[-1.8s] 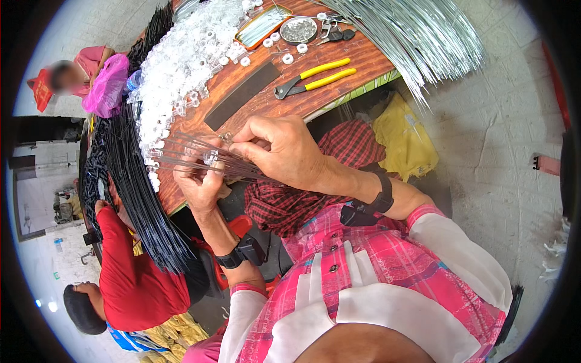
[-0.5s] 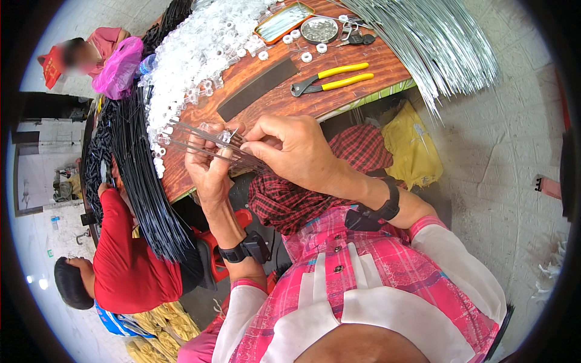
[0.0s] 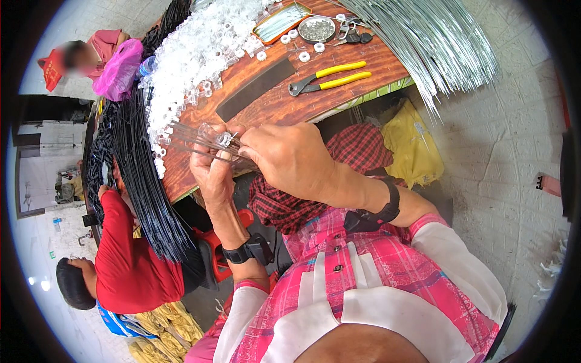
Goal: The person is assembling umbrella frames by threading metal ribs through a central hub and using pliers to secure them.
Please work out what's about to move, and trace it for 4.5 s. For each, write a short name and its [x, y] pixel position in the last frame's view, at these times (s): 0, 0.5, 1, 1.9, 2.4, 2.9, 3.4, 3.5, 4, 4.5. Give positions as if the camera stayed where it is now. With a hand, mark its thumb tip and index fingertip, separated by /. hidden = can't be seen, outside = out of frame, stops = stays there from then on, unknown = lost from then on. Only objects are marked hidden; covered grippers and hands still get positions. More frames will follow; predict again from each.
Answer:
umbrella rib frame with clear hub: [231, 151] [237, 148] [237, 141] [235, 139] [230, 151] [232, 151] [239, 147] [241, 146] [252, 138] [267, 125]
left hand: [227, 152]/[218, 127] [232, 145]/[225, 122] [232, 143]/[227, 115] [220, 131]/[218, 111] [215, 152]/[217, 122] [217, 155]/[222, 122] [227, 144]/[226, 120] [234, 140]/[228, 117] [245, 130]/[246, 110] [264, 121]/[271, 110]
right hand: [249, 151]/[254, 146] [262, 156]/[260, 146] [257, 148]/[259, 141] [259, 176]/[256, 153] [248, 157]/[258, 142] [244, 150]/[252, 139] [245, 142]/[250, 134] [248, 140]/[251, 131] [258, 132]/[256, 158] [272, 119]/[252, 119]

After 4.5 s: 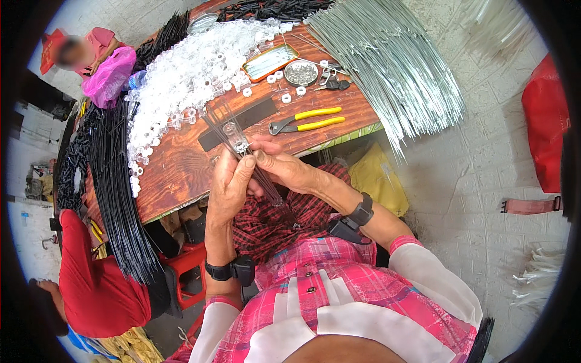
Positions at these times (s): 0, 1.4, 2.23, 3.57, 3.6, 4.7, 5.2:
umbrella rib frame with clear hub: [249, 159] [244, 162] [248, 157] [237, 164] [236, 163] [236, 173] [238, 171]
yellow-handled pliers: [305, 122] [304, 119] [294, 141] [272, 167] [271, 167] [283, 168] [284, 163]
left hand: [248, 155]/[254, 145] [238, 155]/[250, 131] [251, 149]/[254, 137] [220, 161]/[240, 137] [220, 161]/[240, 137] [232, 172]/[242, 146] [233, 170]/[244, 146]
right hand: [255, 154]/[234, 151] [311, 131]/[317, 117] [302, 161]/[315, 151] [267, 180]/[277, 174] [266, 180]/[277, 173] [300, 193]/[309, 185] [297, 187]/[308, 176]

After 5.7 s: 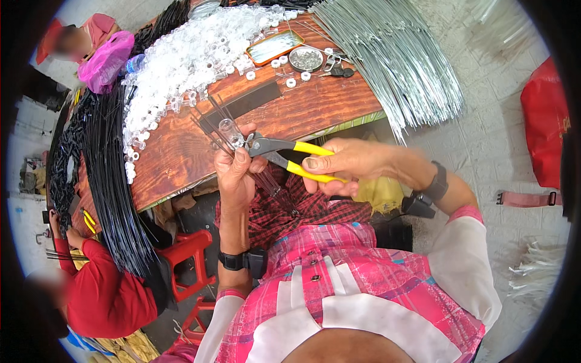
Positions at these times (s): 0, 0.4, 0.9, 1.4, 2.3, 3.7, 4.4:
yellow-handled pliers: [293, 156] [284, 182] [297, 152] [295, 154] [296, 154] [290, 152] [307, 98]
left hand: [239, 152]/[250, 127] [235, 164]/[253, 141] [233, 146]/[251, 123] [236, 147]/[253, 124] [238, 149]/[253, 124] [234, 148]/[248, 124] [225, 145]/[243, 121]
right hand: [305, 161]/[314, 195] [294, 182]/[311, 220] [307, 164]/[308, 175] [314, 166]/[300, 175] [315, 167]/[306, 179] [303, 162]/[294, 171] [303, 122]/[308, 122]

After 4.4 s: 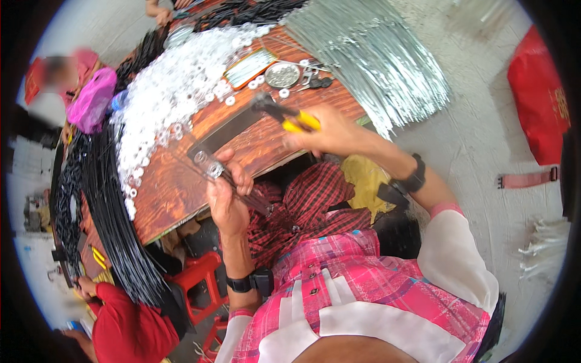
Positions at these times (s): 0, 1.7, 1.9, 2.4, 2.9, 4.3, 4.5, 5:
umbrella rib frame with clear hub: [230, 180] [238, 173] [241, 170] [252, 173] stops
yellow-handled pliers: [290, 117] [274, 72] [281, 61] [278, 114] [270, 130] [267, 126] [266, 127] [264, 134]
left hand: [214, 178]/[229, 150] [229, 167]/[243, 144] [232, 166]/[245, 143] [258, 162]/[261, 152] [252, 168]/[251, 141] [259, 167]/[251, 139] [258, 166]/[250, 139] [252, 166]/[254, 147]
right hand: [288, 143]/[294, 141] [289, 77]/[294, 71] [288, 72]/[295, 68] [272, 148]/[273, 153] [266, 160]/[258, 157] [262, 158]/[254, 152] [259, 158]/[252, 152] [262, 160]/[260, 152]

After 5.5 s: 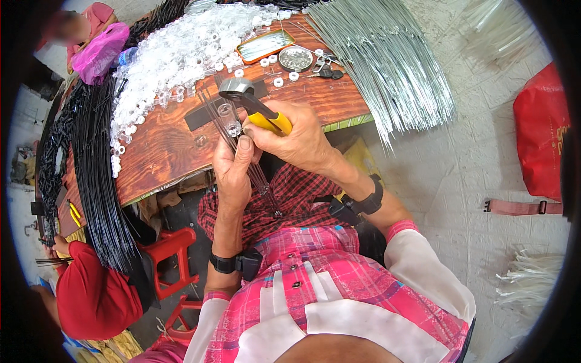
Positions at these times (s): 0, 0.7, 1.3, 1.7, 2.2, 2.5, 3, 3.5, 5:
umbrella rib frame with clear hub: [241, 143] [241, 143] [233, 146] [230, 146] [225, 150] [229, 158] [226, 163] [224, 162] [223, 159]
yellow-handled pliers: [261, 113] [262, 100] [263, 129] [259, 170] [268, 144] [283, 176] [278, 174] [273, 177] [261, 190]
left hand: [244, 137]/[247, 114] [245, 135]/[246, 108] [241, 139]/[236, 111] [247, 147]/[244, 120] [242, 151]/[242, 122] [249, 165]/[245, 123] [243, 172]/[243, 135] [243, 168]/[241, 140] [240, 151]/[234, 141]
right hand: [250, 132]/[253, 120] [251, 123]/[245, 122] [256, 140]/[263, 128] [261, 150]/[261, 141] [270, 165]/[268, 160] [287, 191]/[277, 194] [278, 185]/[279, 196] [270, 188]/[275, 201] [268, 177]/[268, 210]

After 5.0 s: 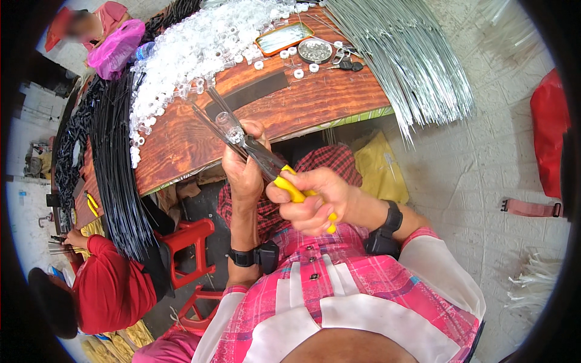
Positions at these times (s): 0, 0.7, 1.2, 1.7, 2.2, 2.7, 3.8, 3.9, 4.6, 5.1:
umbrella rib frame with clear hub: [245, 148] [248, 143] [252, 139] [254, 136] [254, 136] [254, 138] [253, 137] [252, 136] [252, 138] [242, 140]
yellow-handled pliers: [282, 179] [281, 130] [287, 109] [286, 100] [286, 100] [284, 96] [297, 127] [297, 126] [297, 120] [277, 124]
left hand: [262, 141]/[256, 131] [263, 141]/[256, 122] [258, 135]/[259, 112] [260, 130]/[260, 103] [261, 130]/[261, 104] [255, 130]/[255, 101] [250, 121]/[261, 103] [251, 122]/[260, 104] [250, 125]/[259, 105] [220, 123]/[239, 97]
right hand: [289, 166]/[289, 198] [275, 143]/[278, 127] [272, 130]/[268, 128] [267, 119]/[258, 118] [266, 121]/[258, 117] [268, 117]/[267, 125] [300, 142]/[310, 143] [302, 141]/[310, 144] [304, 135]/[317, 133] [280, 135]/[293, 131]

